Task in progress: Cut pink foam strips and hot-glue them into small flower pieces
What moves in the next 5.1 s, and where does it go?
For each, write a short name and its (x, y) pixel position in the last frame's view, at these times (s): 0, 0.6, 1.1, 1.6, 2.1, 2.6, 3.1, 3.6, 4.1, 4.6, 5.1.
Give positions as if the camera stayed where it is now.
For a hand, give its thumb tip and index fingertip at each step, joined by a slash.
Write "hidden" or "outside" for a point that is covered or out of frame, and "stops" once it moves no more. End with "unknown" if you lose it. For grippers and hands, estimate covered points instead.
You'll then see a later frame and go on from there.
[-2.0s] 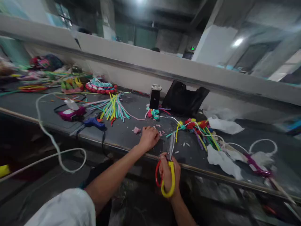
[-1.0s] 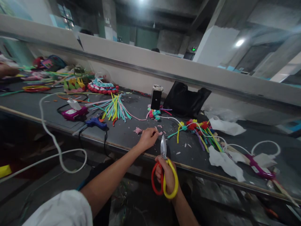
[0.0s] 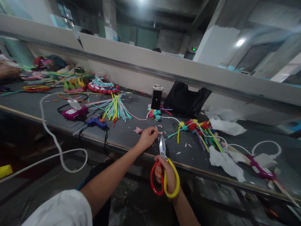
red and yellow handled scissors: (164, 163) (174, 160) (171, 162) (159, 166) (159, 166) (158, 166) (169, 165) (173, 163) (170, 164) (157, 166) (157, 166)
small pink foam piece: (160, 132) (165, 153) (163, 154) (157, 139) (156, 138) (156, 139) (159, 146) (160, 151) (161, 156) (154, 138) (155, 138)
left hand: (157, 131)/(158, 135) (162, 151)/(163, 156) (162, 157)/(162, 159) (156, 141)/(156, 143) (157, 140)/(156, 143) (156, 141)/(155, 143) (157, 147)/(156, 150) (162, 157)/(162, 159) (162, 157)/(160, 159) (154, 140)/(153, 142) (155, 139)/(153, 143)
right hand: (159, 155)/(156, 160) (169, 152)/(167, 154) (164, 154)/(163, 156) (151, 162)/(151, 159) (153, 160)/(152, 159) (153, 160)/(151, 158) (162, 157)/(161, 158) (165, 156)/(164, 157) (163, 156)/(162, 156) (151, 162)/(150, 158) (152, 161)/(151, 162)

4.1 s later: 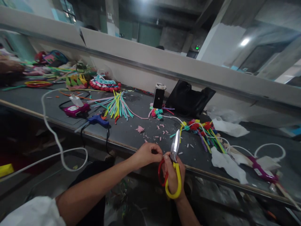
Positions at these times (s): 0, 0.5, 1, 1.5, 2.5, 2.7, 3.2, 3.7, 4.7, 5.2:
red and yellow handled scissors: (173, 164) (159, 166) (159, 166) (158, 167) (157, 167) (158, 166) (159, 166) (162, 165) (163, 165) (171, 163)
small pink foam piece: (163, 156) (157, 138) (158, 138) (158, 138) (157, 140) (157, 140) (156, 140) (141, 127) hidden hidden
small pink foam piece: hidden hidden hidden hidden hidden hidden hidden (146, 141) (147, 141) (153, 147)
left hand: (164, 157)/(163, 159) (157, 140)/(156, 142) (158, 139)/(155, 143) (157, 139)/(155, 142) (157, 141)/(156, 144) (157, 142)/(156, 145) (157, 143)/(156, 145) (140, 129)/(140, 130) (146, 141)/(147, 142) (160, 156)/(160, 158)
right hand: (166, 156)/(164, 156) (154, 161)/(152, 158) (154, 160)/(152, 161) (155, 160)/(152, 162) (152, 160)/(150, 160) (153, 160)/(151, 159) (154, 160)/(151, 160) (157, 158)/(154, 159) (157, 158)/(156, 158) (164, 155)/(162, 156)

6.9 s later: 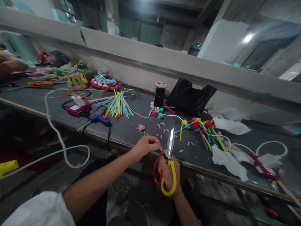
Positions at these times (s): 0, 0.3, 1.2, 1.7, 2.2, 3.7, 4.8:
red and yellow handled scissors: (168, 161) (169, 161) (175, 159) (175, 160) (171, 162) (159, 163) (162, 161)
small pink foam piece: (161, 149) (163, 152) (164, 151) (165, 153) (164, 141) (160, 136) (160, 136)
left hand: (162, 147)/(160, 148) (163, 151)/(161, 152) (167, 151)/(164, 153) (165, 154)/(163, 155) (164, 141)/(162, 145) (160, 136)/(159, 139) (161, 137)/(159, 141)
right hand: (160, 154)/(160, 155) (162, 155)/(162, 154) (166, 153)/(165, 152) (167, 152)/(166, 153) (163, 155)/(163, 152) (154, 158)/(153, 156) (158, 156)/(156, 155)

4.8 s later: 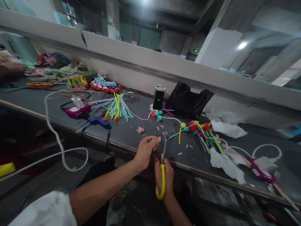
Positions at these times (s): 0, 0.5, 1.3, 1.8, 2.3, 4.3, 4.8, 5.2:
red and yellow handled scissors: (162, 164) (175, 161) (175, 162) (162, 166) (159, 166) (170, 169) (175, 167) (173, 166)
small pink foam piece: (159, 139) (164, 154) (165, 156) (158, 137) (158, 139) (142, 129) hidden hidden
left hand: (160, 139)/(159, 143) (165, 155)/(163, 157) (162, 158)/(164, 161) (158, 139)/(156, 141) (158, 140)/(156, 143) (141, 129)/(141, 129) (160, 138)/(163, 136) (162, 138)/(163, 140)
right hand: (157, 159)/(156, 158) (167, 156)/(165, 154) (167, 155)/(166, 156) (154, 162)/(154, 160) (152, 163)/(151, 159) (164, 163)/(161, 165) (169, 161)/(166, 160) (167, 159)/(163, 159)

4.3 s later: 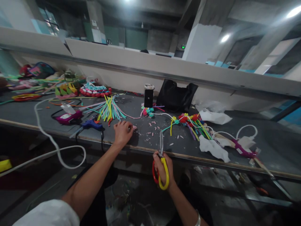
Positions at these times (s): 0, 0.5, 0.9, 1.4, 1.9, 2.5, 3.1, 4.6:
red and yellow handled scissors: (161, 159) (166, 157) (164, 155) (166, 154) (167, 153) (169, 152) (160, 157) (163, 155)
small pink foam piece: hidden hidden hidden (157, 137) (159, 142) (161, 148) (153, 133) (152, 136)
left hand: (133, 127)/(133, 128) (152, 133)/(155, 131) (153, 133)/(155, 135) (154, 138)/(156, 139) (154, 149)/(159, 148) (161, 149)/(161, 151) (154, 135)/(153, 138) (153, 138)/(151, 140)
right hand: (155, 154)/(154, 157) (160, 152)/(158, 152) (158, 150)/(155, 152) (159, 148)/(158, 148) (159, 148)/(159, 148) (162, 146)/(162, 147) (153, 152)/(153, 151) (157, 150)/(157, 150)

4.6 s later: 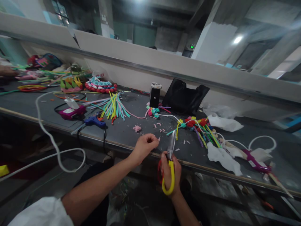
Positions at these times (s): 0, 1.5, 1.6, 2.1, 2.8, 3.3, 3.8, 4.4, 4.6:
red and yellow handled scissors: (169, 161) (173, 161) (173, 161) (158, 164) (158, 165) (160, 163) (171, 161) stops
small pink foam piece: (159, 139) (163, 154) (164, 154) (156, 136) (156, 136) (154, 136) (164, 152) (162, 154) (162, 154)
left hand: (159, 142)/(157, 144) (165, 157)/(162, 158) (165, 155)/(162, 156) (156, 139)/(156, 140) (156, 139)/(155, 141) (155, 138)/(154, 141) (159, 154)/(159, 156) (162, 154)/(161, 156) (162, 155)/(162, 157)
right hand: (163, 155)/(162, 155) (166, 154)/(164, 154) (166, 154)/(164, 154) (152, 160)/(151, 159) (154, 160)/(152, 159) (155, 158)/(153, 160) (163, 155)/(161, 157) stops

